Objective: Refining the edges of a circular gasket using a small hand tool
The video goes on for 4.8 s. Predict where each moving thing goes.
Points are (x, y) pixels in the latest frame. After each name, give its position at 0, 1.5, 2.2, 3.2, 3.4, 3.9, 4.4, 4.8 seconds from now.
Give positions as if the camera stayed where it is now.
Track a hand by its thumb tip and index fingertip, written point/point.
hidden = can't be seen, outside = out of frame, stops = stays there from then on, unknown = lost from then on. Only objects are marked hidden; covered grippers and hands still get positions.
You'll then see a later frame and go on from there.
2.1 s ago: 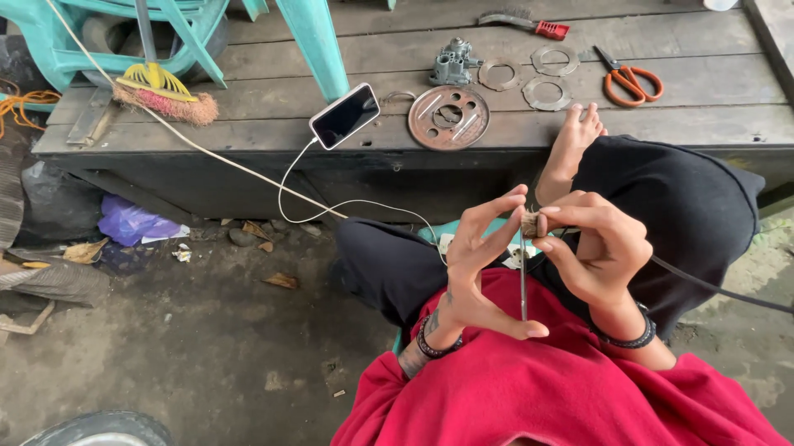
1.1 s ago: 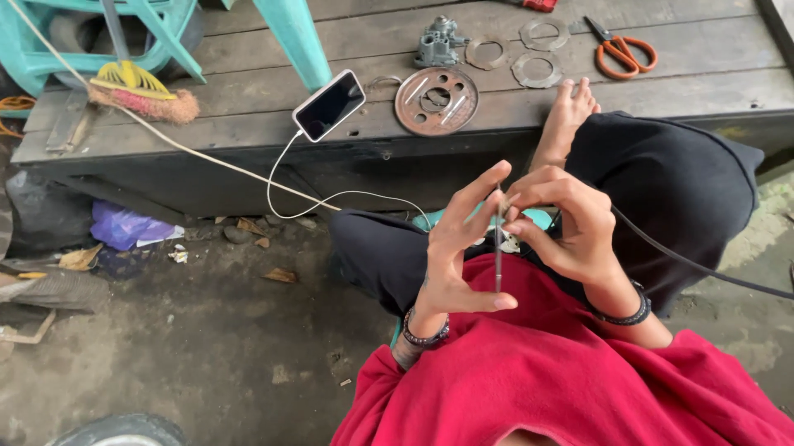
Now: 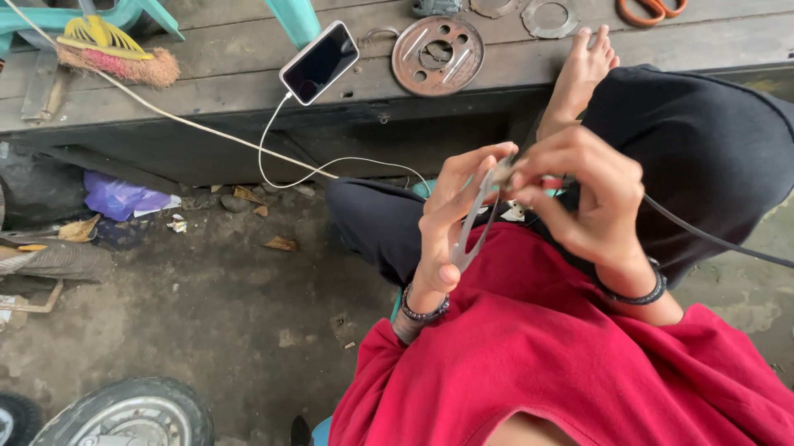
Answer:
notched metal ring gasket: (478, 219) (498, 199) (511, 212) (487, 206) (510, 212) (499, 215) (503, 217) (503, 222)
small red-handled brush: (512, 177) (503, 209) (529, 176) (488, 229) (537, 168) (540, 183) (548, 170) (553, 168)
left hand: (448, 271)/(492, 164) (491, 266)/(511, 148) (532, 290)/(525, 151) (504, 286)/(496, 146) (519, 276)/(521, 154) (481, 282)/(522, 150) (493, 285)/(523, 149) (491, 293)/(527, 151)
right hand: (509, 183)/(520, 180) (506, 223)/(506, 210) (531, 192)/(536, 164) (491, 236)/(489, 224) (535, 181)/(535, 176) (516, 229)/(499, 240) (534, 213)/(514, 220) (536, 208)/(519, 212)

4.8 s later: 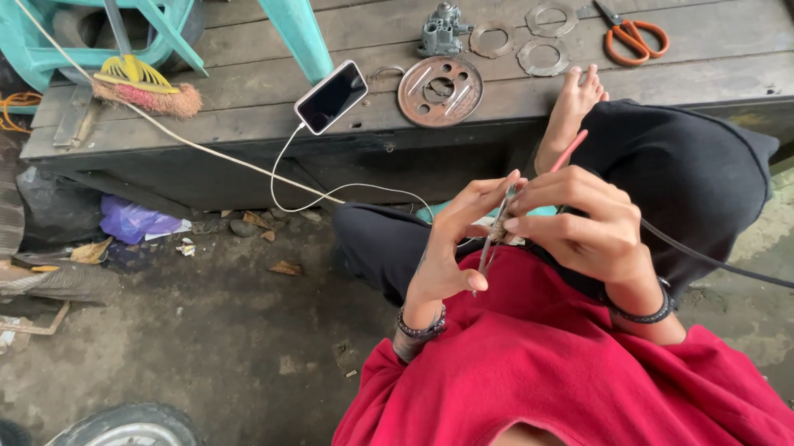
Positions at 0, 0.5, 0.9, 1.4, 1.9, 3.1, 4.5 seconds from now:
small red-handled brush: (536, 188) (527, 196) (529, 202) (530, 201) (544, 180) (541, 190) (531, 205)
left hand: (483, 303)/(515, 175) (469, 294)/(510, 171) (485, 297)/(513, 172) (492, 297)/(513, 173) (481, 305)/(516, 183) (480, 315)/(516, 191) (464, 315)/(515, 188)
right hand: (522, 224)/(508, 228) (508, 232)/(494, 235) (514, 241)/(500, 243) (517, 246)/(495, 250) (521, 218)/(515, 219) (524, 228)/(514, 230) (515, 236)/(500, 240)

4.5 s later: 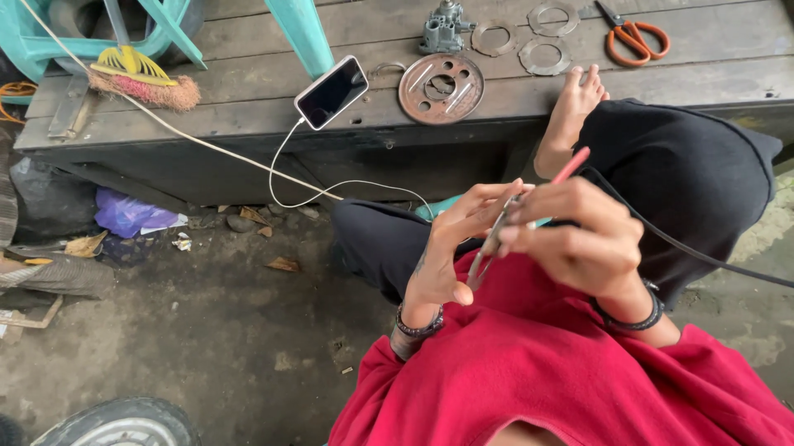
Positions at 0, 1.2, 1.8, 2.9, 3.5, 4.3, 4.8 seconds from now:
notched metal ring gasket: (491, 243) (498, 246) (515, 248) (515, 250) (497, 251) (495, 247) (504, 247)
small red-handled brush: (536, 202) (520, 199) (539, 182) (530, 192) (509, 219) (511, 220) (522, 203)
left hand: (467, 312)/(520, 185) (513, 321)/(502, 183) (528, 332)/(520, 202) (531, 328)/(518, 208) (525, 324)/(490, 204) (524, 321)/(491, 202) (528, 323)/(501, 203)
right hand: (519, 233)/(504, 237) (517, 209)/(531, 192) (535, 198)/(545, 177) (524, 208)/(533, 186) (505, 232)/(509, 210) (506, 233)/(513, 209) (518, 220)/(528, 196)

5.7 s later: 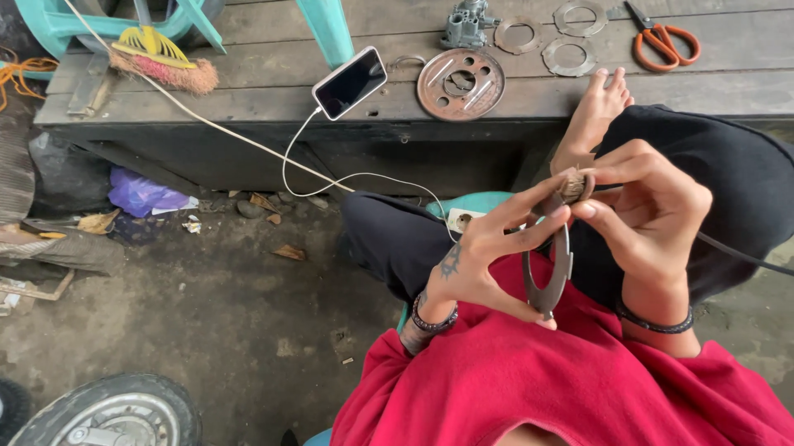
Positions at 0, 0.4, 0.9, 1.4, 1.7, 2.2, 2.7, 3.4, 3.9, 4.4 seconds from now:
notched metal ring gasket: (547, 251) (546, 252) (540, 250) (518, 241) (528, 244) (532, 245) (531, 240) (522, 234) (502, 208) (470, 194)
small red-handled brush: (582, 186) (578, 187) (565, 187) (554, 209) (545, 229) (561, 193) (574, 216) (575, 202) (515, 249) (512, 237)
left hand: (559, 330)/(571, 217) (555, 330)/(567, 215) (553, 325)/(552, 208) (540, 315)/(518, 180) (545, 316)/(534, 183) (547, 322)/(537, 182) (522, 322)/(546, 191) (523, 305)/(536, 177) (518, 287)/(490, 153) (491, 262)/(440, 142)
right hand: (576, 200)/(590, 179) (572, 200)/(586, 180) (561, 200)/(573, 179) (550, 221)/(565, 201) (543, 239)/(554, 222) (563, 231)/(562, 231) (555, 262)/(546, 262) (545, 242)/(529, 248) (517, 253)/(517, 239) (512, 250)/(507, 241)

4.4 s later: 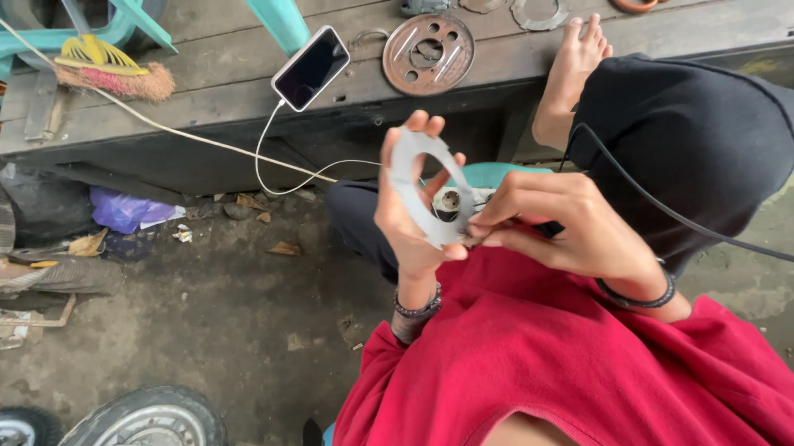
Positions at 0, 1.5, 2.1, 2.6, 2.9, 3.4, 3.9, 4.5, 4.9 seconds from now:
notched metal ring gasket: (432, 188) (435, 205) (428, 216) (393, 202) (399, 202) (400, 204) (412, 207) (418, 208) (467, 203)
small red-handled brush: (481, 228) (480, 192) (492, 172) (460, 212) (464, 189) (458, 248) (480, 184) (464, 243) (488, 188)
left hand: (460, 260)/(396, 134) (395, 251)/(434, 139) (381, 252)/(420, 163) (355, 247)/(368, 156) (356, 249)/(372, 152) (355, 259)/(360, 152) (366, 258)/(378, 153) (362, 252)/(382, 154) (420, 220)/(421, 167)
right hand: (483, 242)/(477, 232) (486, 198)/(466, 185) (502, 191)/(511, 174) (478, 221)/(483, 211) (483, 202)/(487, 194) (471, 253)/(474, 248) (494, 203)/(500, 188) (469, 249)/(469, 244) (534, 194)/(534, 199)

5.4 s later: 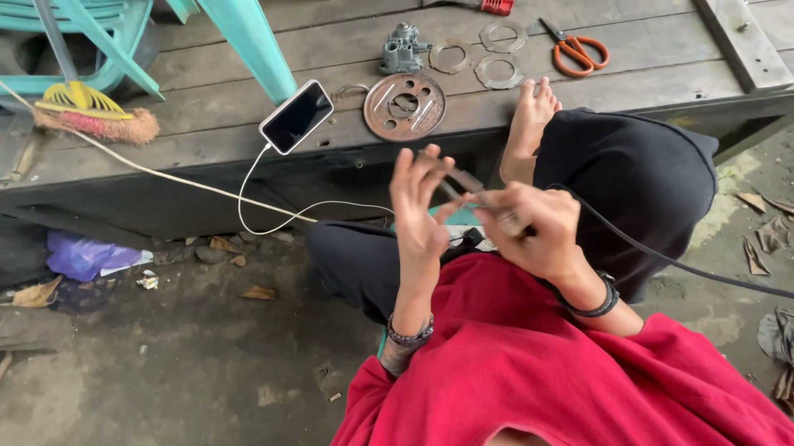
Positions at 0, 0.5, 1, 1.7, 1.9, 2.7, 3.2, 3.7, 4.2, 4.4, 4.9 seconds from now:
notched metal ring gasket: (453, 182) (453, 226) (464, 228) (442, 230) (451, 235) (454, 239) (464, 238) (447, 241) (407, 249) (390, 260) (400, 258)
small red-handled brush: (510, 222) (491, 215) (474, 185) (464, 194) (477, 197) (462, 225) (466, 230) (455, 213) (443, 232) (455, 246) (453, 257)
left hand: (444, 238)/(404, 150) (436, 293)/(454, 165) (484, 301)/(473, 174) (496, 289)/(402, 165) (509, 303)/(432, 172) (517, 291)/(429, 180) (518, 306)/(445, 181) (480, 319)/(443, 182) (402, 323)/(373, 214) (352, 313)/(353, 221) (374, 319)/(368, 223)
right hand: (472, 208)/(498, 222) (472, 255)/(476, 178) (487, 195)/(482, 170) (475, 203)/(462, 173) (493, 210)/(486, 172) (485, 220)/(477, 196) (480, 241)/(476, 223) (467, 228)/(461, 220) (466, 233)/(459, 232) (464, 249)/(451, 248) (466, 263)/(471, 259)

